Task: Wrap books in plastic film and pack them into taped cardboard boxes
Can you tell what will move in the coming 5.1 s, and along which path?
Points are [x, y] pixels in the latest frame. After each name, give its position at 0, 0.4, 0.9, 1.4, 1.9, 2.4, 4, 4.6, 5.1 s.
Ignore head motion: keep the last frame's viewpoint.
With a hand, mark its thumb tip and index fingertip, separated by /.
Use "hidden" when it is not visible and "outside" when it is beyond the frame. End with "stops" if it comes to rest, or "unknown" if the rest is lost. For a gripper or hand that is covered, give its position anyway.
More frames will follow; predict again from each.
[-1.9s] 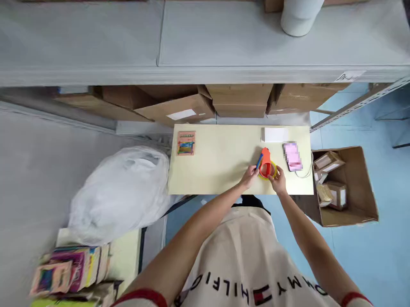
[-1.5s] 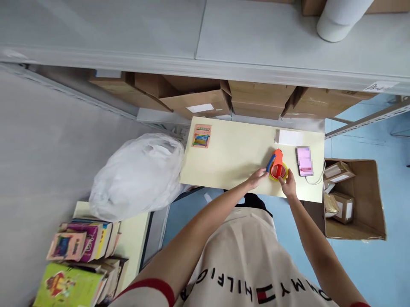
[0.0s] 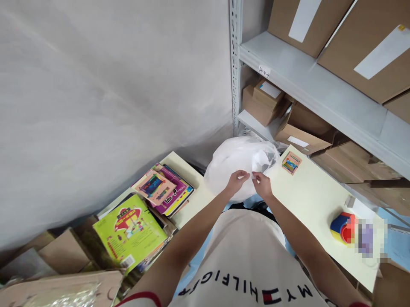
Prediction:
small peach-covered book: [291, 163] [291, 163] [291, 163] [291, 163] [291, 163] [291, 163] [291, 163] [293, 165] [313, 206]
strip of white plastic film: [254, 168] [272, 172] [306, 193] [331, 189] [312, 199] [295, 202] [294, 196] stops
left hand: [248, 174]/[246, 176] [250, 168]/[244, 160] [277, 166]/[281, 166] [275, 147]/[277, 148] [287, 176]/[298, 158] [286, 203]/[289, 193] [281, 178]/[284, 167] [284, 168]/[288, 165] [300, 209]/[304, 202]
right hand: [253, 177]/[251, 175] [295, 173]/[291, 174] [345, 185]/[336, 187] [395, 202]/[398, 204] [350, 213]/[355, 211] [309, 214]/[312, 204] [301, 189]/[304, 184] [294, 171]/[294, 169] [319, 216]/[316, 211]

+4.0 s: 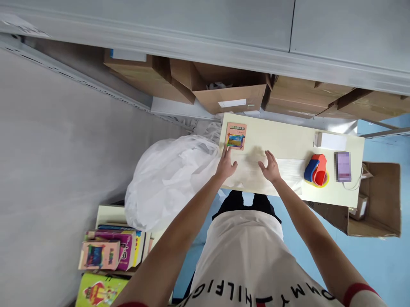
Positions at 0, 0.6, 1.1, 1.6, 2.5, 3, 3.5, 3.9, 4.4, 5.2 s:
small peach-covered book: [236, 136] [240, 138] [281, 171] [283, 173] [296, 177] [295, 179] [281, 173] [281, 171] [294, 173] [281, 170]
strip of white plastic film: [256, 172] [256, 172] [256, 172] [256, 172] [262, 169] [265, 170] [260, 168] [257, 166] [261, 166] [255, 164]
left hand: [235, 162]/[231, 147] [232, 148]/[235, 141] [269, 180]/[271, 170] [277, 185]/[277, 172] [288, 192]/[290, 179] [291, 182]/[292, 188] unknown
right hand: [258, 162]/[263, 152] [244, 145]/[245, 141] [287, 178]/[286, 173] [290, 182]/[291, 176] [297, 184]/[300, 184] unknown

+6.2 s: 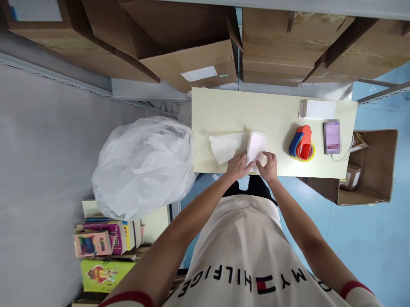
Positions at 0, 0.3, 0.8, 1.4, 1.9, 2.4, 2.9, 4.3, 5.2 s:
small peach-covered book: [256, 147] [254, 149] [258, 149] [237, 148] [209, 113] [201, 102] [204, 106] stops
strip of white plastic film: [238, 147] [239, 147] [244, 149] [235, 148] [209, 114] [198, 103] [202, 107] stops
left hand: [254, 161]/[249, 159] [245, 163]/[240, 157] [253, 157]/[254, 155] [230, 157]/[229, 152] [212, 134]/[208, 128] [210, 128]/[202, 118] [214, 172]/[211, 162] outside outside
right hand: [256, 161]/[261, 152] [258, 161]/[264, 151] [254, 159]/[257, 154] [244, 162]/[250, 153] [220, 136]/[224, 124] [213, 128]/[219, 115] [233, 168]/[235, 160] outside/[117, 305] outside/[138, 297]

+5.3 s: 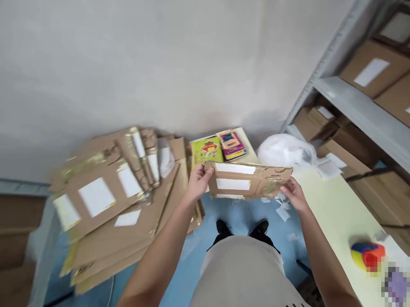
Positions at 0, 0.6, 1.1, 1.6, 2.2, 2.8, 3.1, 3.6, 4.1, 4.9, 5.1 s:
small cardboard box with white labels: [247, 180] [350, 202] [358, 196] [359, 207] [363, 207] [353, 205] [356, 206] stops
left hand: [214, 168]/[211, 169] [339, 176]/[326, 172] [345, 178]/[339, 171] [346, 197]/[340, 184] [341, 196]/[344, 192] [335, 196]/[334, 196] [329, 193]/[333, 198] [329, 193]/[338, 196] [333, 191]/[335, 194] [341, 198]/[345, 179] [344, 198]/[349, 185]
right hand: [281, 188]/[282, 177] [377, 224]/[371, 224] [384, 222]/[379, 223] [382, 217]/[378, 217] [397, 230]/[406, 231] unknown

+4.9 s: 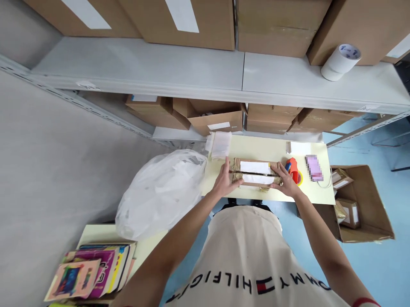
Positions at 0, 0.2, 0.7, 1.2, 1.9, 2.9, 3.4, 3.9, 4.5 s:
orange and blue tape dispenser: [293, 171] [293, 171] [293, 171] [293, 171] [293, 169] [268, 178] [267, 177] [263, 178] [263, 178]
small cardboard box with white labels: [256, 174] [256, 171] [256, 172] [257, 178] [257, 169] [252, 182] hidden hidden [256, 181]
left hand: [241, 179]/[228, 157] [243, 175]/[237, 156] [243, 174]/[235, 156] [244, 182]/[239, 166] [255, 180]/[256, 165] [252, 177]/[254, 170] unknown
right hand: [268, 184]/[270, 167] [268, 179]/[271, 164] [267, 176]/[270, 163] [269, 186]/[271, 174] [282, 173]/[288, 171] [276, 168]/[283, 176] [274, 170]/[284, 179] [269, 171]/[280, 180] [267, 171]/[277, 180]

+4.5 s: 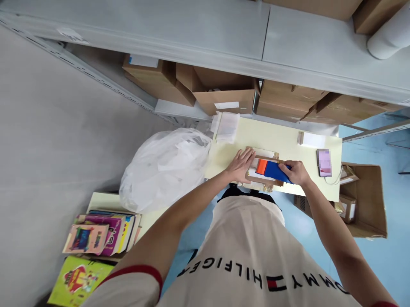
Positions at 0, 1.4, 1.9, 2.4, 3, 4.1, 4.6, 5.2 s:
orange and blue tape dispenser: [274, 171] [299, 173] [304, 169] [306, 174] stops
small cardboard box with white labels: [261, 171] [260, 162] [266, 166] [262, 167] [261, 162] [266, 161] [265, 165] [262, 157]
left hand: [249, 183]/[253, 153] [279, 184]/[281, 172] [264, 172]/[255, 149] [242, 163]/[247, 157] unknown
right hand: [278, 163]/[286, 174] [291, 172]/[298, 176] [299, 174]/[300, 173] [275, 177]/[280, 162] [288, 162]/[282, 159] [289, 165]/[294, 154] [271, 183]/[288, 159] [271, 174]/[287, 157]

